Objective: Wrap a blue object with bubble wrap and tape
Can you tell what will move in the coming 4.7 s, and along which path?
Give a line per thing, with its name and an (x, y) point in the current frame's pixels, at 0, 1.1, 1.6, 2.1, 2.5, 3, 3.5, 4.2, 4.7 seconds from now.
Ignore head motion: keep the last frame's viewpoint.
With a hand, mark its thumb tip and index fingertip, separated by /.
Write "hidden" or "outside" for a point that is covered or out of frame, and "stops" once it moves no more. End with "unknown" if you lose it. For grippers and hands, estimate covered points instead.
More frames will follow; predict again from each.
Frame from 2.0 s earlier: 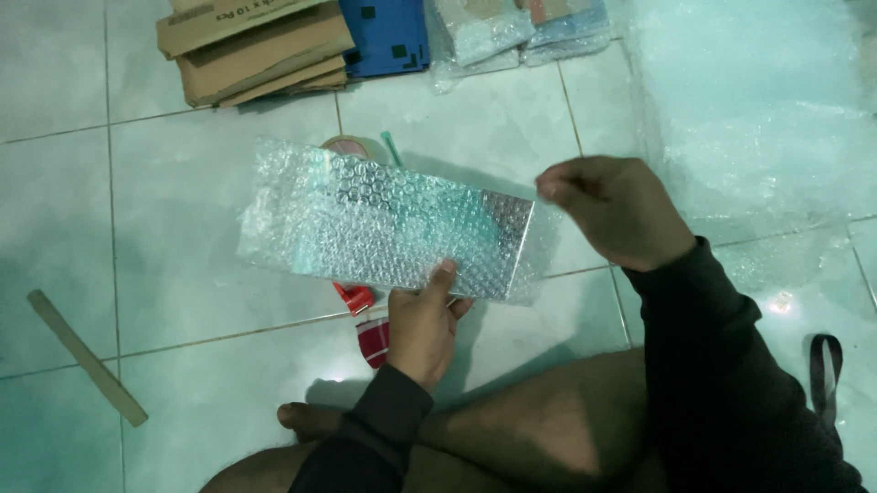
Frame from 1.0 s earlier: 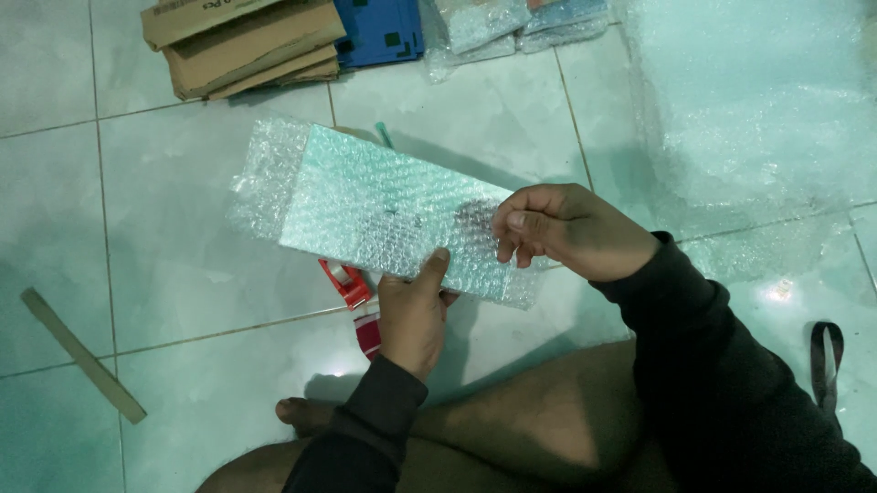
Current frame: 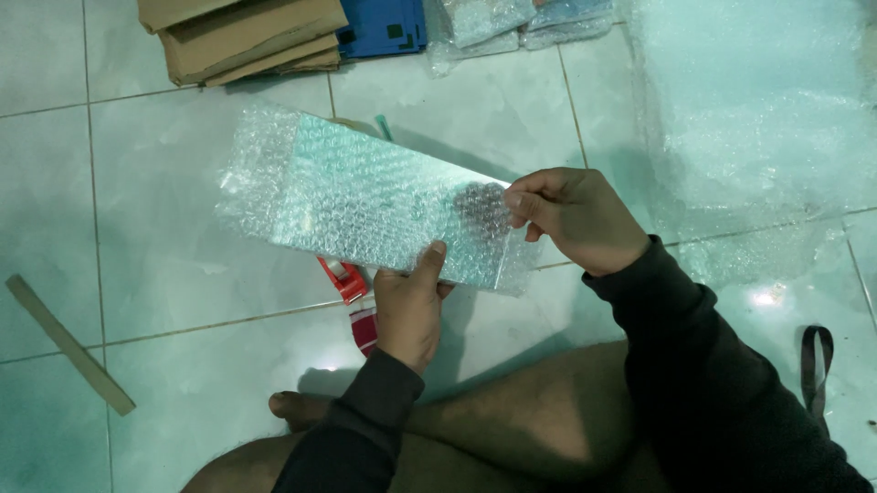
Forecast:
flat bubble-wrapped package: (384, 203) (392, 194) (399, 195) (399, 193) (398, 192) (403, 199) (360, 195) (494, 247) (432, 351)
left hand: (438, 264)/(436, 263) (442, 266)/(441, 262) (446, 267)/(447, 263) (446, 268)/(446, 268) (446, 266)/(450, 275) (448, 260)/(451, 276) (401, 224)/(401, 239) (471, 309)/(443, 270) (409, 328)/(389, 325)
right hand: (508, 195)/(504, 197) (504, 229)/(495, 230) (500, 242)/(500, 175) (499, 237)/(499, 174) (494, 233)/(524, 155) (486, 238)/(507, 215) (473, 221)/(474, 177) (592, 247)/(574, 234) (768, 305)/(766, 277)

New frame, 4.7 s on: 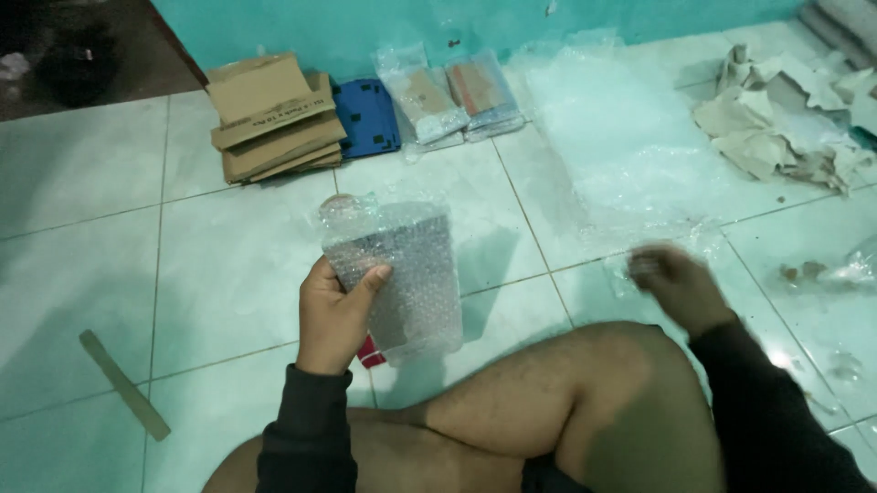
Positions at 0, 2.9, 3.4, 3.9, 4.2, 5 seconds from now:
flat bubble-wrapped package: (397, 281) (379, 129) (443, 203) (458, 232) (472, 253) (465, 238)
red tape dispenser: (341, 308) (341, 308) (341, 308) (341, 308) (341, 308) (388, 292)
left hand: (382, 264)/(371, 267) (360, 115)/(348, 121) (424, 180)/(418, 180) (421, 198)/(413, 200) (406, 223)/(407, 223) (375, 263)/(375, 278)

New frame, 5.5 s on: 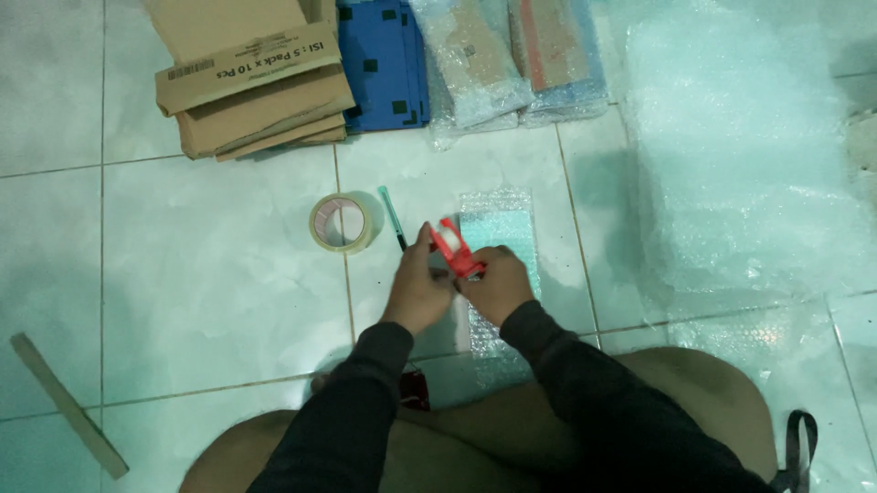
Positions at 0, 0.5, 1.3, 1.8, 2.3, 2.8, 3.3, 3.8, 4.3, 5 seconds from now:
flat bubble-wrapped package: (500, 283) (500, 283) (500, 283) (500, 283) (500, 283) (501, 281) (499, 274) (476, 268) (481, 269) (481, 276)
red tape dispenser: (455, 251) (460, 231) (446, 225) (446, 223) (441, 226) (411, 249) (399, 259) hidden hidden hidden
left hand: (450, 285)/(427, 226) (467, 272)/(429, 202) (453, 266)/(420, 192) (460, 264)/(418, 191) (465, 242)/(415, 198) (433, 262)/(396, 232) (423, 281)/(370, 239) (463, 220)/(456, 236) (485, 237)/(478, 239) (466, 249)/(468, 243)
right hand: (457, 284)/(472, 264) (448, 268)/(476, 250) (465, 257)/(464, 269) (462, 255)/(462, 272) (458, 261)/(463, 270) (513, 235)/(556, 208) (515, 224)/(545, 185) (510, 244)/(527, 160) (504, 251)/(533, 163) (520, 252)/(559, 153)

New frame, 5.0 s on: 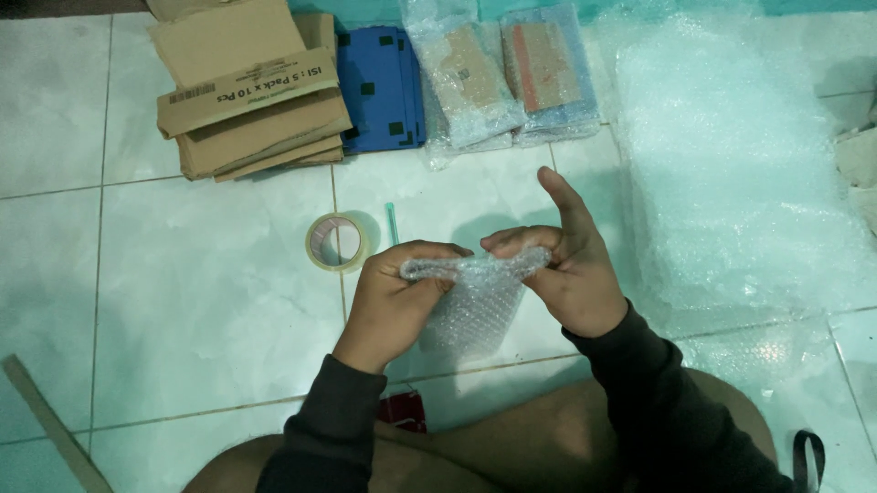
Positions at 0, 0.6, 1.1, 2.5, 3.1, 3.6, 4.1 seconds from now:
flat bubble-wrapped package: (474, 296) (465, 313) (481, 312) (481, 299) (504, 340) (504, 346) (473, 305)
left hand: (459, 269)/(461, 263) (453, 287)/(455, 298) (447, 307)/(462, 316) (468, 313)/(482, 278) (505, 337)/(512, 278) (494, 332)/(493, 327) (457, 280)/(429, 290)
right hand: (513, 272)/(550, 174) (526, 290)/(568, 202) (545, 254)/(535, 190) (507, 307)/(498, 277) (496, 332)/(518, 184) (499, 324)/(524, 173) (499, 309)/(492, 312)

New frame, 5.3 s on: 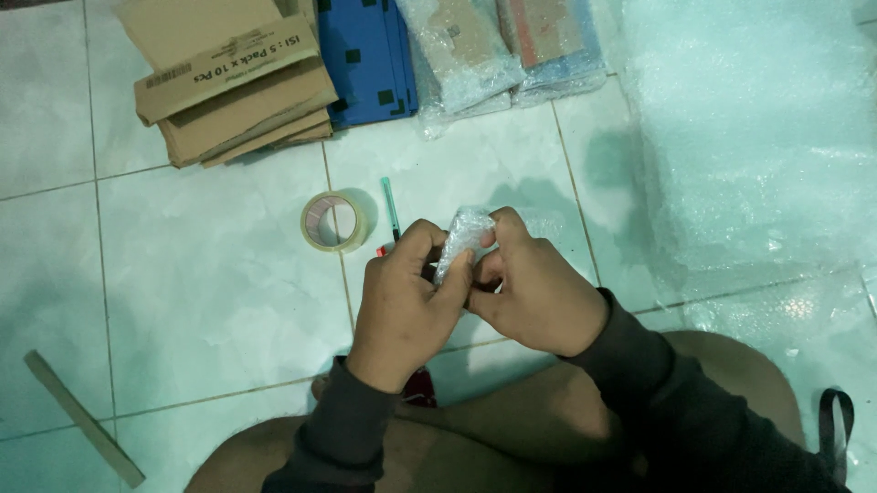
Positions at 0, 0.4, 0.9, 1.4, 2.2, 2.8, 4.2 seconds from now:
flat bubble-wrapped package: (480, 257) (472, 260) (463, 263) (492, 256) (532, 257) stops
red tape dispenser: (385, 252) (385, 252) (385, 252) (385, 252) (432, 278) (436, 243) (418, 228)
left hand: (460, 251)/(451, 262) (455, 255)/(447, 265) (429, 240)/(424, 247) (440, 229)/(422, 221) (414, 246)/(418, 243) (463, 276)/(428, 199) (446, 266)/(400, 184)
right hand: (452, 298)/(485, 254) (463, 296)/(480, 256) (453, 295)/(489, 241) (471, 302)/(465, 199) (436, 308)/(446, 288) (455, 248)/(456, 249) (457, 258)/(460, 269)

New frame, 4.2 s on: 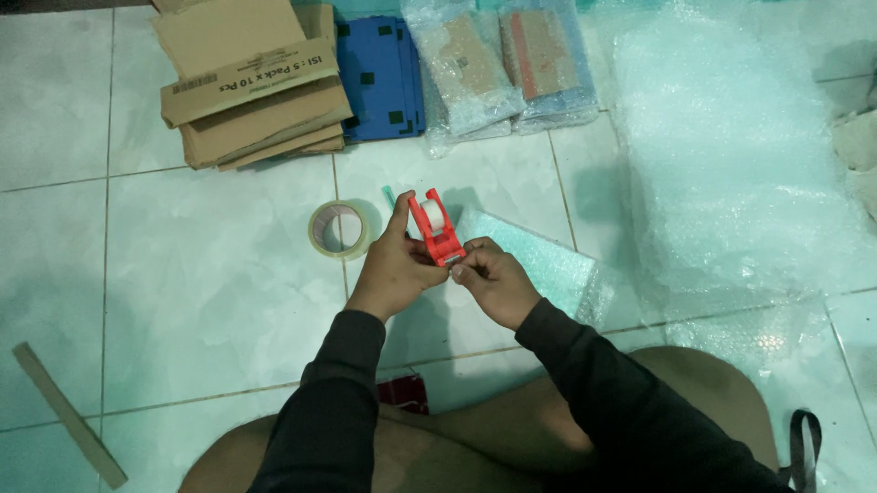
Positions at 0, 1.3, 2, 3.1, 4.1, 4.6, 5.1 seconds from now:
flat bubble-wrapped package: (529, 268) (497, 243) (447, 266) (463, 294) stops
red tape dispenser: (436, 229) (395, 278) hidden hidden hidden hidden hidden
left hand: (449, 273)/(409, 195) (402, 303)/(355, 237) (400, 229)/(410, 231) (436, 239)/(425, 255) (438, 243)/(428, 262) stops
right hand: (457, 269)/(459, 279) (482, 289)/(497, 199) (438, 310)/(464, 228) (452, 266)/(461, 236) (452, 261)/(469, 233) (452, 258)/(473, 232) (457, 267)/(475, 240)

